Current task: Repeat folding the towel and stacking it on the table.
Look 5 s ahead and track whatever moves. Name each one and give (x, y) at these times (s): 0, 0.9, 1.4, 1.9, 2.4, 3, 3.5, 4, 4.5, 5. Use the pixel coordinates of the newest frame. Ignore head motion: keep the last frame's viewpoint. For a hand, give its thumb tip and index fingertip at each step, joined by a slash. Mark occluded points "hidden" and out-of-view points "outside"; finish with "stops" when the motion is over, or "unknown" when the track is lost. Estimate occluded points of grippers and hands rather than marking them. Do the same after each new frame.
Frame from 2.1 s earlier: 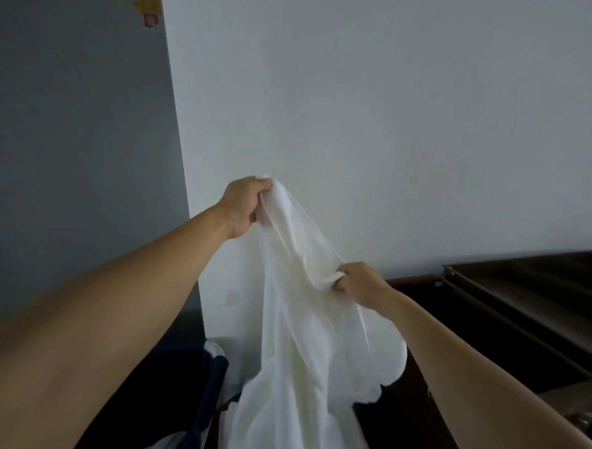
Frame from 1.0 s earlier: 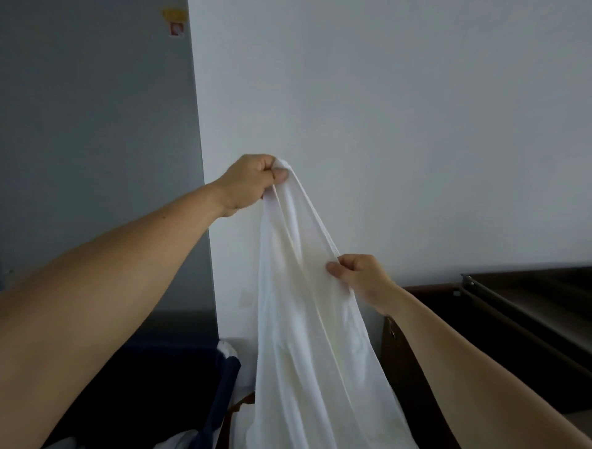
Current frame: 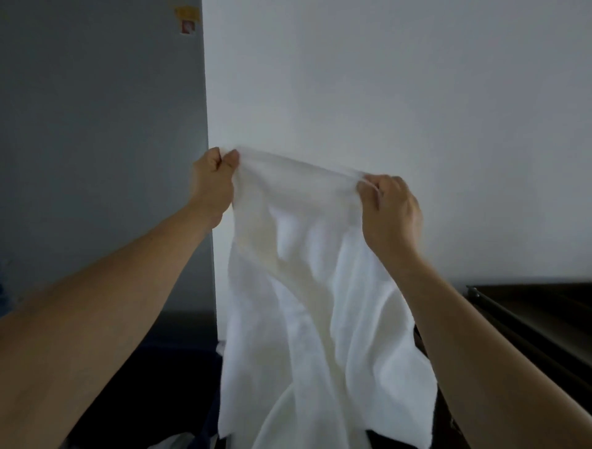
white towel: (310, 310) (291, 354) (303, 357) (322, 385) (312, 355) (292, 338) (297, 363) (314, 397) (313, 396) (308, 374)
left hand: (233, 155)/(234, 171) (232, 184)/(233, 192) (226, 233)/(227, 243) (328, 278)/(314, 289) (309, 216)/(301, 227) (262, 195)/(261, 205) (259, 235)/(259, 248) (331, 279)/(320, 305) (341, 299)/(324, 312) (324, 265)/(314, 285)
right hand: (367, 184)/(364, 187) (360, 313)/(373, 328) (377, 296)/(379, 290) (334, 275)/(327, 277) (342, 264)/(343, 259) (369, 310)/(373, 314) (382, 315)/(388, 323) (341, 288)/(348, 295) (346, 290)/(339, 295) (343, 274)/(336, 280)

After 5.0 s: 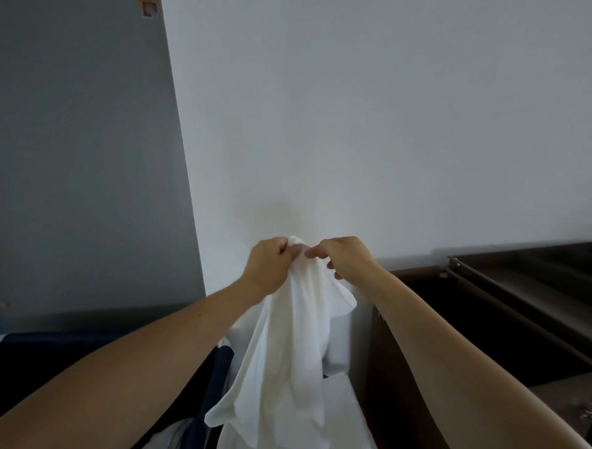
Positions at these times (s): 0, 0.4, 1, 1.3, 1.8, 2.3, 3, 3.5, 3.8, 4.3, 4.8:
white towel: (289, 347) (273, 301) (269, 307) (279, 319) (284, 264) (274, 276) (277, 290) (273, 294) (272, 301) (272, 315) (287, 271)
left hand: (300, 243)/(291, 263) (255, 157)/(255, 169) (227, 169)/(226, 181) (208, 203)/(212, 211) (172, 137)/(180, 149) (177, 151)/(179, 159) (173, 167)/(175, 172) (174, 180)/(174, 177) (179, 186)/(179, 186) (193, 202)/(190, 205) (183, 129)/(183, 134)
right hand: (317, 250)/(312, 257) (330, 274)/(333, 249) (349, 295)/(352, 288) (362, 249)/(371, 258) (369, 118)/(357, 120) (374, 136)/(364, 138) (371, 151)/(365, 154) (360, 166)/(364, 176) (346, 184)/(366, 192) (356, 221)/(360, 222) (361, 124)/(368, 123)

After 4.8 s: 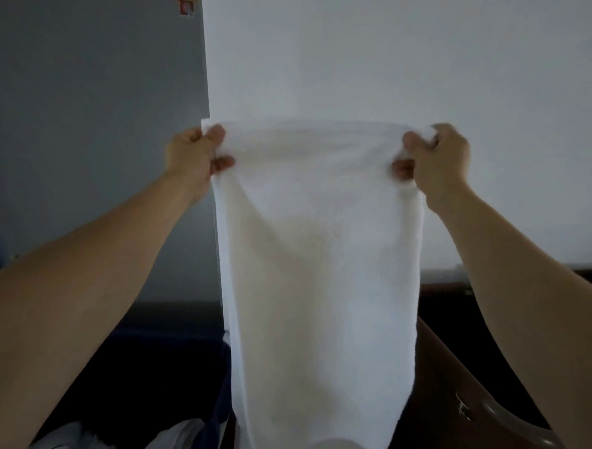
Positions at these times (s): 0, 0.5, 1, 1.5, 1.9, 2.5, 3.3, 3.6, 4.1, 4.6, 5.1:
white towel: (319, 282) (315, 292) (314, 253) (330, 236) outside outside outside outside outside outside outside
left hand: (222, 130)/(222, 135) (231, 158)/(231, 165) (240, 121)/(240, 126) (220, 112)/(218, 117) (185, 317)/(194, 319) outside (256, 429)/(254, 439) (257, 409)/(254, 418) (264, 422)/(250, 410) outside outside
right hand: (409, 134)/(416, 133) (405, 157)/(412, 157) (397, 127)/(400, 128) (434, 115)/(438, 117) (509, 345)/(515, 350) outside (373, 425)/(378, 431) (373, 412)/(379, 415) (370, 420)/(387, 412) outside outside

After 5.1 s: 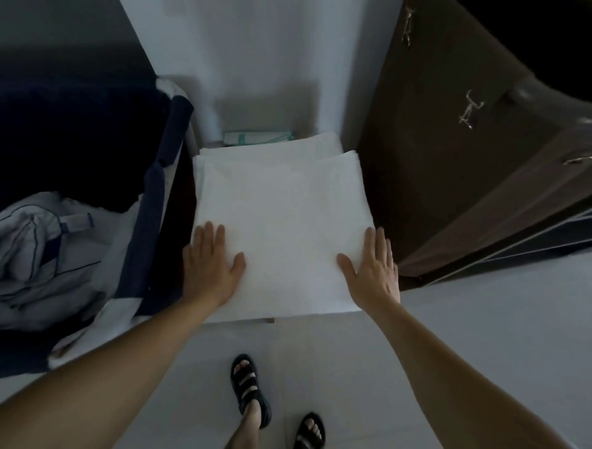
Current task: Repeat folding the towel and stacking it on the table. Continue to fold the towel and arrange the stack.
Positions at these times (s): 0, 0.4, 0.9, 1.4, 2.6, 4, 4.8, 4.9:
white towel: (285, 236) (283, 235) (282, 236) (272, 140) (277, 202) (264, 184) stops
white towel: (113, 255) (113, 255) (113, 255) (113, 255) (113, 255) (113, 255) (113, 255) (123, 236)
left hand: (239, 251)/(218, 224) (214, 287)/(204, 290) (213, 274)/(208, 284) (165, 92)/(173, 106) (193, 230)/(192, 244) (12, 190)/outside (103, 231)/(102, 227) (104, 232)/(102, 226)
right hand: (340, 254)/(371, 228) (354, 270)/(369, 280) (347, 267)/(355, 271) (354, 81)/(357, 88) (356, 199)/(362, 202) (68, 192)/(81, 159) (158, 214)/(153, 195) (162, 210)/(165, 200)

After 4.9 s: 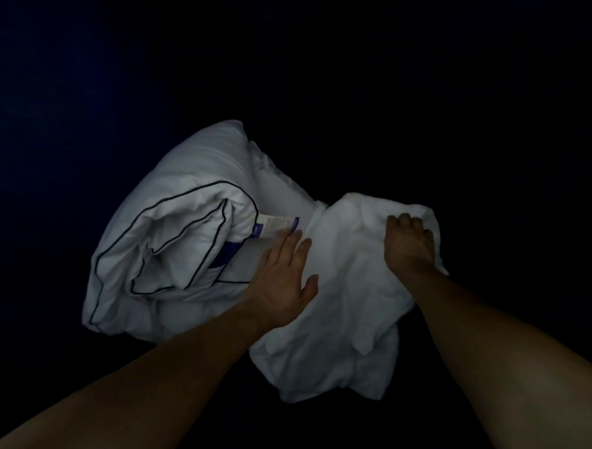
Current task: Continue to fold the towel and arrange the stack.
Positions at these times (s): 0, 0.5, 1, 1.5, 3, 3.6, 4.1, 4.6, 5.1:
left hand: (318, 275)/(305, 245) (399, 300)/(367, 168) unknown
right hand: (390, 243)/(396, 223) (464, 227)/(439, 215) unknown

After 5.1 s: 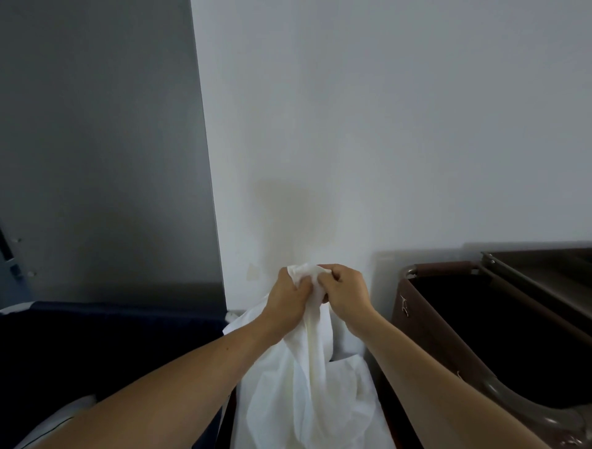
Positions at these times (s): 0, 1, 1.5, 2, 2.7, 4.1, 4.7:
white towel: (305, 370) (302, 369) (300, 364) (303, 354) (333, 331) (311, 242) (306, 260)
left hand: (308, 282)/(321, 287) (307, 261)/(305, 286) (326, 290)/(328, 279) (307, 277)/(305, 248) (315, 313)/(296, 314) (210, 83)/(197, 74) (215, 123)/(206, 119)
right hand: (324, 279)/(309, 273) (312, 260)/(311, 268) (306, 264)/(312, 266) (340, 257)/(337, 249) (393, 193)/(388, 182) (444, 79)/(449, 71) (431, 120)/(438, 110)

